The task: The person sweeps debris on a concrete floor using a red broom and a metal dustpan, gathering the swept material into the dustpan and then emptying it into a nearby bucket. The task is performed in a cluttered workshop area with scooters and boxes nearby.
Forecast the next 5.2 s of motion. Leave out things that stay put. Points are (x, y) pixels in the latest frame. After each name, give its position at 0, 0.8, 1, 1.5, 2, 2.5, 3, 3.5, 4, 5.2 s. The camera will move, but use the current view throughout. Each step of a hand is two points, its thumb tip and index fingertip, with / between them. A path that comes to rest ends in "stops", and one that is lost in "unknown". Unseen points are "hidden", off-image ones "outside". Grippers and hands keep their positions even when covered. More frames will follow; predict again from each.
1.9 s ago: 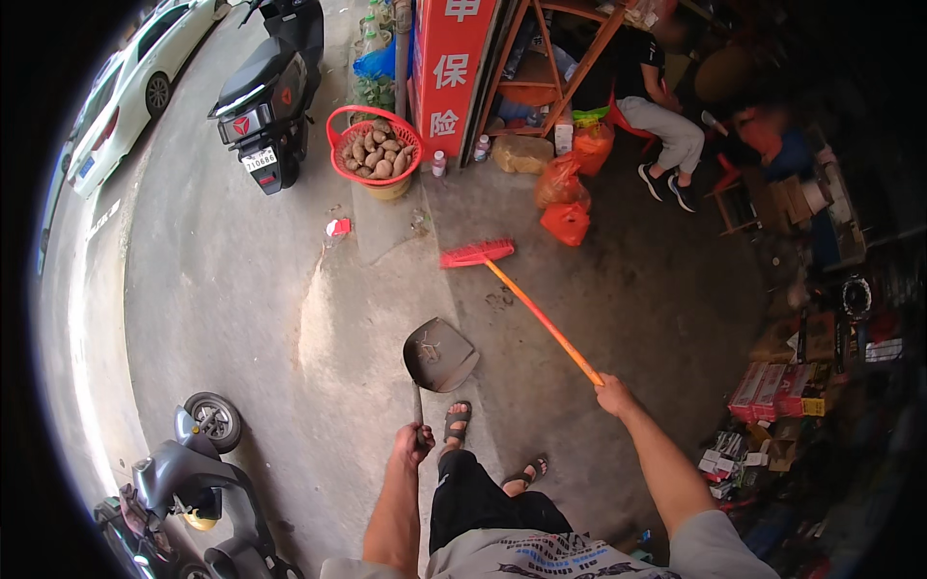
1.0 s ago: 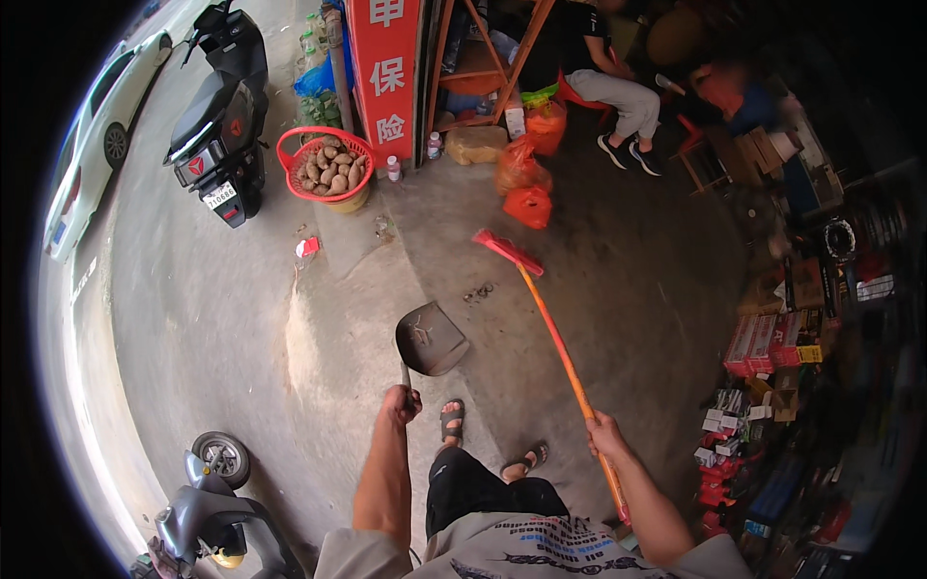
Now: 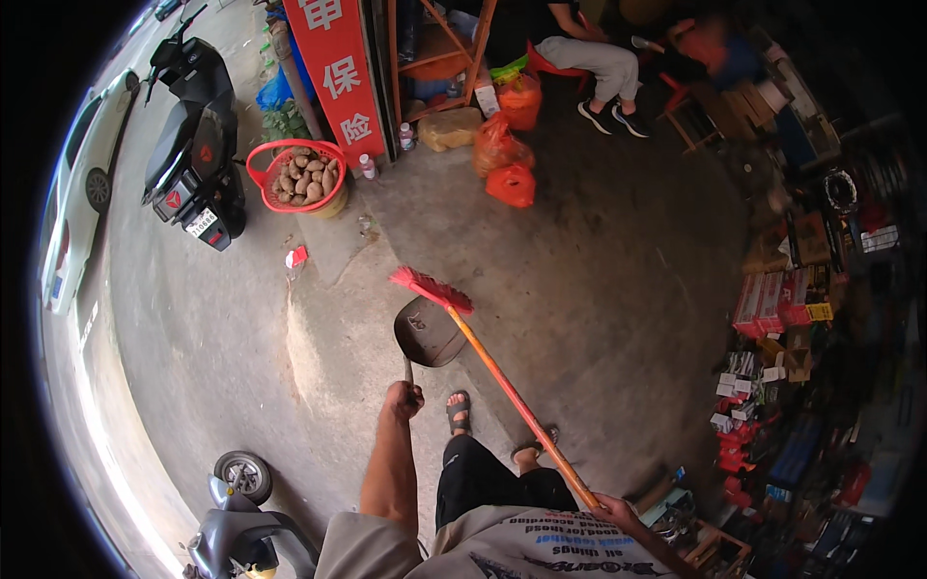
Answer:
red broom with orange handle: (498, 375) (494, 381) (513, 341) (465, 392) (484, 372) (478, 408) (443, 384) (440, 425) (425, 380) (411, 415)
metal dustpan with handle: (427, 334) (428, 348) (422, 355) (407, 370) (406, 369) (403, 371) (396, 381) (388, 393) (384, 391) (373, 425)
left hand: (412, 386)/(412, 385) (409, 403)/(408, 404) (399, 416)/(398, 418) (395, 421)/(397, 422) (390, 428)/(390, 429) (393, 424)/(393, 425) (378, 445)/(379, 448) (380, 438)/(381, 440) (368, 465)/(368, 469) (386, 491)/(387, 492)
right hand: (591, 509)/(586, 495) (591, 500)/(581, 491) (583, 447)/(575, 437) (560, 481)/(552, 470) (587, 490)/(581, 474) (571, 503)/(564, 494) (539, 471)/(531, 457) (565, 507)/(556, 494) (507, 445)/(504, 432) (536, 479)/(526, 465)

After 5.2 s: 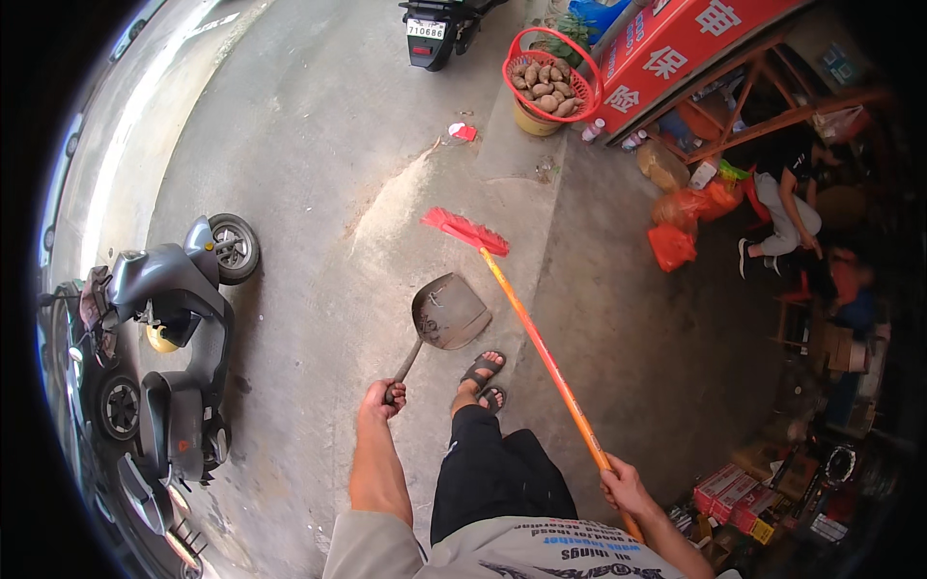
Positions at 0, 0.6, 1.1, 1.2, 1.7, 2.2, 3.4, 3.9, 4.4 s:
red broom with orange handle: (535, 336) (518, 348) (405, 337) (385, 331) (388, 306) (382, 290) (286, 214) (243, 259) (241, 207)
metal dustpan with handle: (448, 314) (408, 303) (386, 265) (379, 264) (381, 261) (371, 260) (253, 230) (250, 237) (243, 243)
left hand: (394, 380)/(397, 382) (342, 339)/(342, 342) (332, 282)/(331, 282) (331, 281)/(330, 281) (330, 280)/(329, 280) (304, 286)/(301, 287) (239, 288)/(238, 289) (239, 286)/(238, 287) (234, 304)/(233, 304)
right hand: (605, 473)/(598, 456) (526, 483)/(527, 467) (370, 467)/(379, 457) (357, 473)/(366, 462) (349, 437)/(355, 428) (338, 446)/(351, 433) (287, 282)/(293, 277) (236, 332)/(246, 329) (250, 260)/(256, 250)

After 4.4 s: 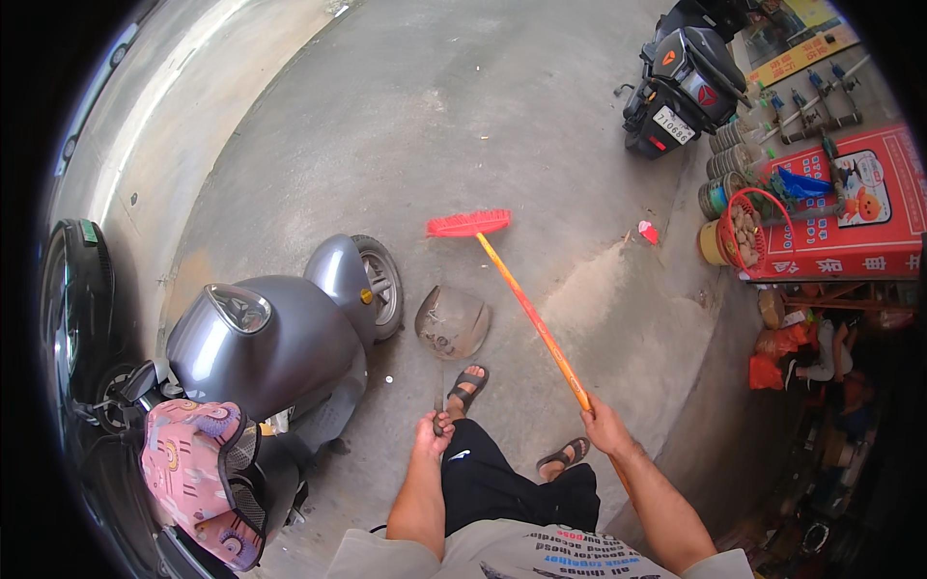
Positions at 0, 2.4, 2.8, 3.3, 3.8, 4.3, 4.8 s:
red broom with orange handle: (529, 310) (572, 398) (490, 434) (504, 413) (494, 447) (598, 495) (641, 493)
metal dustpan with handle: (452, 326) (453, 366) (437, 370) (433, 369) (448, 372) (513, 389) (587, 389)
left hand: (434, 411)/(439, 414) (418, 429)/(422, 434) (413, 430)/(418, 436) (406, 428)/(409, 435) (410, 428)/(408, 433) (450, 427)/(447, 432) (526, 400)/(526, 405)
right hand: (586, 414)/(587, 398) (581, 484)/(575, 477) (533, 555)/(526, 545) (516, 508)/(516, 496) (517, 573)/(514, 559) outside (573, 578)/(571, 573)

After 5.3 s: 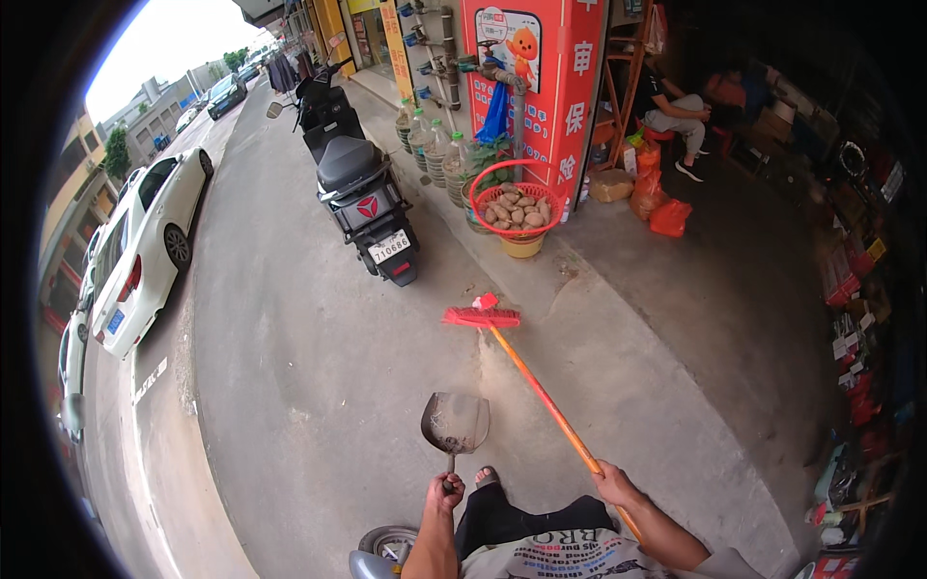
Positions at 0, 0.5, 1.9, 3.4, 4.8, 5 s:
red broom with orange handle: (536, 386) (487, 312) (428, 293) (429, 299) (438, 284) (429, 280)
metal dustpan with handle: (455, 424) (419, 353) (402, 294) (408, 296) (400, 299) (393, 304)
red and white wrapper: (487, 301) (487, 301) (487, 301) (434, 340) (421, 337) (411, 340)
left hand: (448, 470)/(449, 473) (401, 399)/(400, 401) (377, 327)/(374, 326) (368, 327)/(365, 327) (355, 329)/(352, 330) (349, 333)/(346, 333)
right hand: (600, 476)/(599, 471) (529, 367)/(535, 366) (413, 336)/(417, 342) (393, 359)/(404, 364) (417, 345)/(429, 346) (412, 337)/(422, 340)

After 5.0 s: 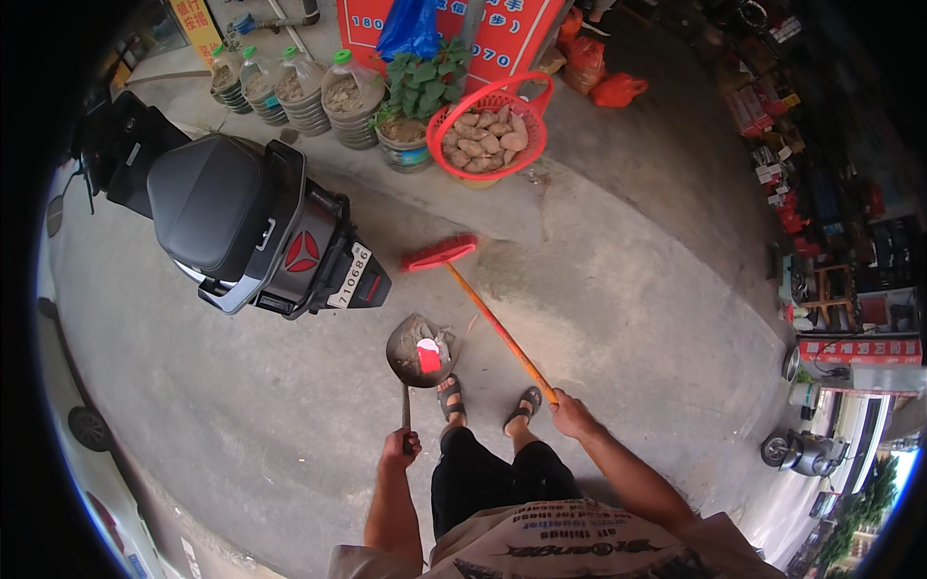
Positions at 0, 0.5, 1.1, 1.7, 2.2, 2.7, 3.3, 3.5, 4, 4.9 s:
red broom with orange handle: (490, 316) (513, 383) (536, 454) (530, 475) (467, 501) (497, 447) (484, 495) (533, 512) (522, 538) (416, 543)
metal dustpan with handle: (422, 353) (420, 371) (428, 422) (437, 433) (432, 429) (422, 434) (410, 440) (408, 444) (405, 469) (360, 483)
red and white wrapper: (429, 355) (428, 376) (437, 428) (443, 439) (433, 438) (418, 448) (406, 456) (404, 461) (403, 484) (356, 495)
left hand: (409, 428)/(408, 433) (404, 439)/(403, 444) (401, 482)/(400, 485) (415, 477)/(414, 481) (420, 474)/(419, 477) (397, 486)/(396, 489) (387, 494)/(385, 498) (383, 498)/(381, 502) (371, 511)/(369, 515) (339, 515)/(338, 520)
right hand: (555, 406)/(558, 398) (584, 470)/(586, 460) (579, 530)/(577, 525) (530, 549)/(529, 549) outside (517, 532)/(519, 525) outside outside outside outside

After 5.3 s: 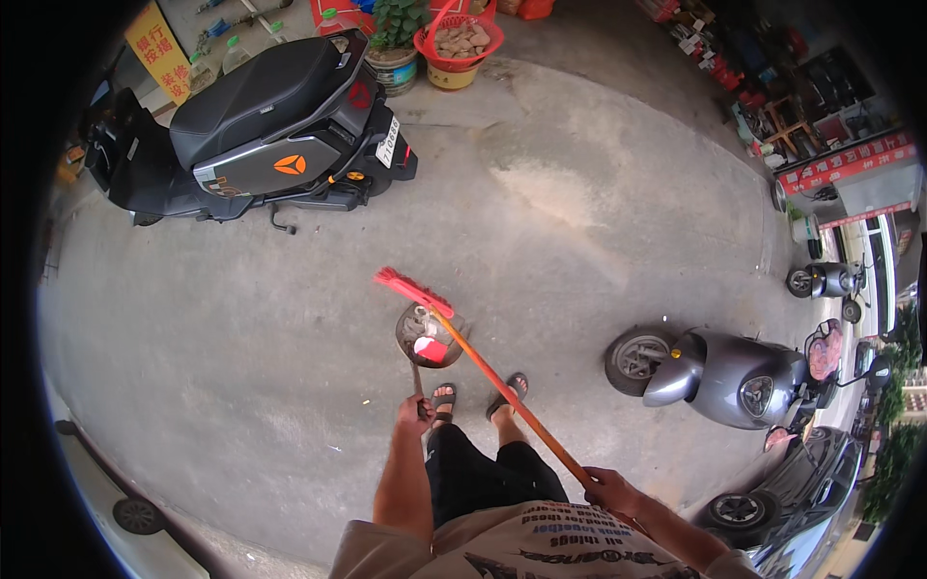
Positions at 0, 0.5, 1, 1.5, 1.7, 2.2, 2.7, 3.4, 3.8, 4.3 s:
red broom with orange handle: (492, 376) (494, 363) (496, 391) (534, 436) (502, 468) (461, 494) (406, 509) (433, 518) (441, 530) (378, 536)
metal dustpan with handle: (429, 337) (413, 345) (413, 357) (415, 413) (419, 431) (397, 457) (367, 496) (366, 498) (371, 503) (366, 509)
red and white wrapper: (430, 349) (410, 359) (412, 371) (414, 426) (419, 444) (403, 469) (374, 505) (373, 507) (378, 513) (375, 517)
left hand: (423, 395)/(422, 399) (410, 408)/(409, 413) (402, 427)/(400, 432) (410, 475)/(409, 479) (417, 481)/(417, 485) (411, 516)/(410, 521) (400, 540)/(401, 544) (398, 545)/(398, 549) (399, 548)/(400, 551) (406, 560)/(407, 564)
right hand: (582, 478)/(576, 479) (548, 445)/(547, 446) (578, 503)/(574, 499) (572, 505)/(569, 504) (562, 536)/(559, 534) (553, 565)/(549, 560) (475, 546)/(473, 537) outside/(531, 569) (528, 578)/(527, 575) (467, 573)/(465, 566)

